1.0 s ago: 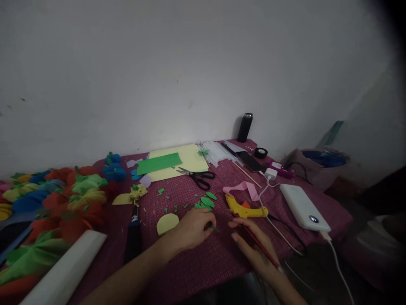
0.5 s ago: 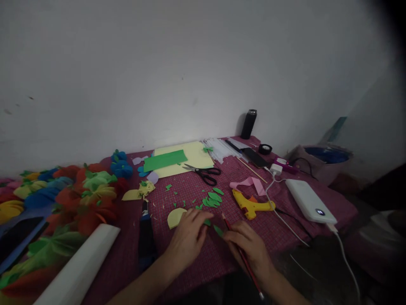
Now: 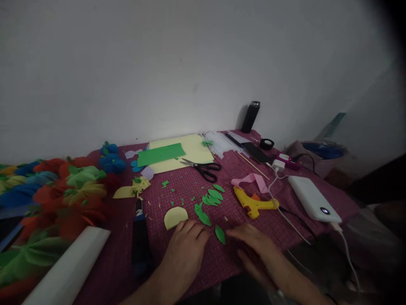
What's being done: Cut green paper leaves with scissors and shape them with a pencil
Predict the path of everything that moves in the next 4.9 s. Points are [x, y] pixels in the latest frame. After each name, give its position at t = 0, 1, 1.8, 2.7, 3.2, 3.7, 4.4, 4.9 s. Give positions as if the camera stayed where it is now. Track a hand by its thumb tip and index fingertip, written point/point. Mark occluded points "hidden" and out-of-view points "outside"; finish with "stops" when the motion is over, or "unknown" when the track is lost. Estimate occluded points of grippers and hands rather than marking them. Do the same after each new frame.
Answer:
red pencil: [257, 261] [248, 218] stops
left hand: [203, 241]/[211, 239] [214, 257]/[226, 244] [212, 252]/[228, 239] [211, 248]/[226, 235] [212, 248]/[225, 236] [213, 248]/[226, 239] [213, 249]/[228, 240] [214, 251]/[229, 241]
right hand: [240, 247]/[227, 237] [231, 223]/[227, 223] [232, 217]/[230, 218] [232, 217]/[228, 218] [231, 220]/[229, 223] stops

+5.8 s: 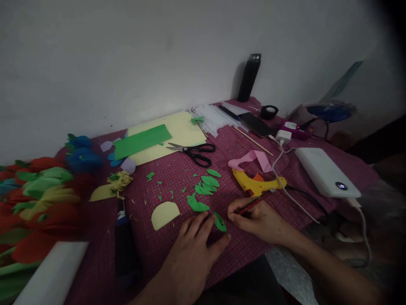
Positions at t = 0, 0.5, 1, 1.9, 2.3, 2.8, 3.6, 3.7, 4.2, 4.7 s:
red pencil: [249, 206] [251, 205] [257, 202] [252, 208] [255, 206] [253, 209] [253, 209] [255, 208] [254, 210] [267, 199]
left hand: [212, 248]/[229, 235] [212, 251]/[232, 239] [209, 249]/[228, 231] [211, 250]/[229, 231] [211, 251]/[229, 231] [209, 250]/[229, 232] [209, 251]/[229, 231] [209, 252]/[229, 232] [213, 252]/[231, 233] [200, 259]/[228, 235]
right hand: [230, 217]/[232, 223] [235, 220]/[238, 224] [234, 210]/[233, 212] [230, 216]/[229, 218] [234, 215]/[234, 218] [232, 218]/[231, 222] [233, 219]/[235, 224] [234, 218]/[237, 222] [236, 223]/[236, 227] [241, 203]/[240, 205]

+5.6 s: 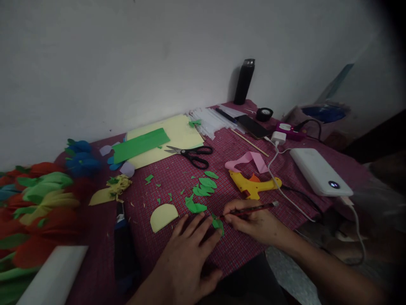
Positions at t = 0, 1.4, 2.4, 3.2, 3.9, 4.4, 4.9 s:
red pencil: [249, 210] [248, 211] [253, 208] [281, 200] [233, 236] [246, 236] [235, 226]
green paper leaf: [218, 225] [218, 224] [218, 224] [218, 225] [217, 225] [220, 220] [220, 210]
left hand: [214, 273]/[223, 233] [212, 274]/[224, 233] [210, 273]/[226, 238] [209, 268]/[228, 242] [168, 215]/[179, 209] [173, 218]/[184, 209] [185, 227]/[196, 224]
right hand: [227, 217]/[226, 221] [228, 219]/[226, 223] [233, 220]/[233, 225] [256, 200]/[251, 202] [221, 235]/[217, 223] [229, 226]/[227, 221] [234, 216]/[220, 213]

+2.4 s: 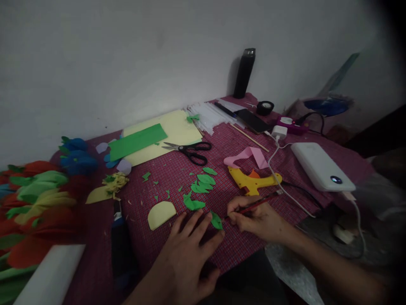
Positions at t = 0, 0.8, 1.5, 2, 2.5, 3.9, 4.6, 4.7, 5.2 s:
red pencil: [252, 205] [282, 197] [232, 233] [245, 233] [234, 223] [250, 190] [247, 198] stops
green paper leaf: [216, 221] [217, 222] [215, 223] [218, 217] [219, 207] [218, 214] stops
left hand: [209, 270]/[225, 235] [207, 266]/[226, 240] [165, 214]/[176, 207] [171, 216]/[182, 207] [183, 225]/[194, 222] [219, 265]/[226, 224] [221, 269]/[228, 224] stops
right hand: [231, 217]/[232, 222] [255, 197]/[251, 199] [219, 232]/[216, 221] [228, 223]/[226, 219] [232, 213]/[219, 210] [233, 195]/[223, 194] [228, 204]/[223, 203] stops

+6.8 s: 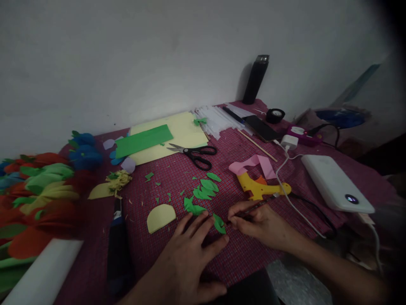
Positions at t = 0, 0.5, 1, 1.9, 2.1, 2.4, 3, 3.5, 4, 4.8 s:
left hand: [222, 292]/[229, 239] [222, 293]/[231, 239] [219, 295]/[228, 236] [219, 295]/[228, 235] [221, 296]/[227, 235] [221, 297]/[228, 236] [220, 300]/[228, 236] [219, 300]/[227, 237] [220, 300]/[228, 236] [222, 301]/[229, 237]
right hand: [232, 220]/[233, 226] [234, 215]/[233, 219] [230, 213]/[226, 215] [231, 213]/[228, 215] [230, 212]/[227, 212] [234, 214]/[235, 218] [232, 213]/[228, 212] stops

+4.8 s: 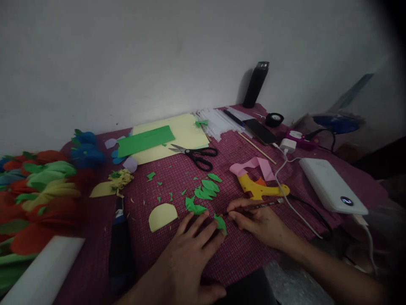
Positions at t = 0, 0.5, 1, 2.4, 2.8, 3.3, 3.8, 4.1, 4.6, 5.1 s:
right hand: [231, 213]/[228, 215] [229, 213]/[225, 213] [230, 214]/[226, 214] [231, 214]/[229, 217] [234, 211]/[232, 212] [233, 216]/[232, 220] [234, 213]/[233, 217] [234, 218]/[235, 223] [234, 217]/[236, 221] [237, 222]/[237, 227]

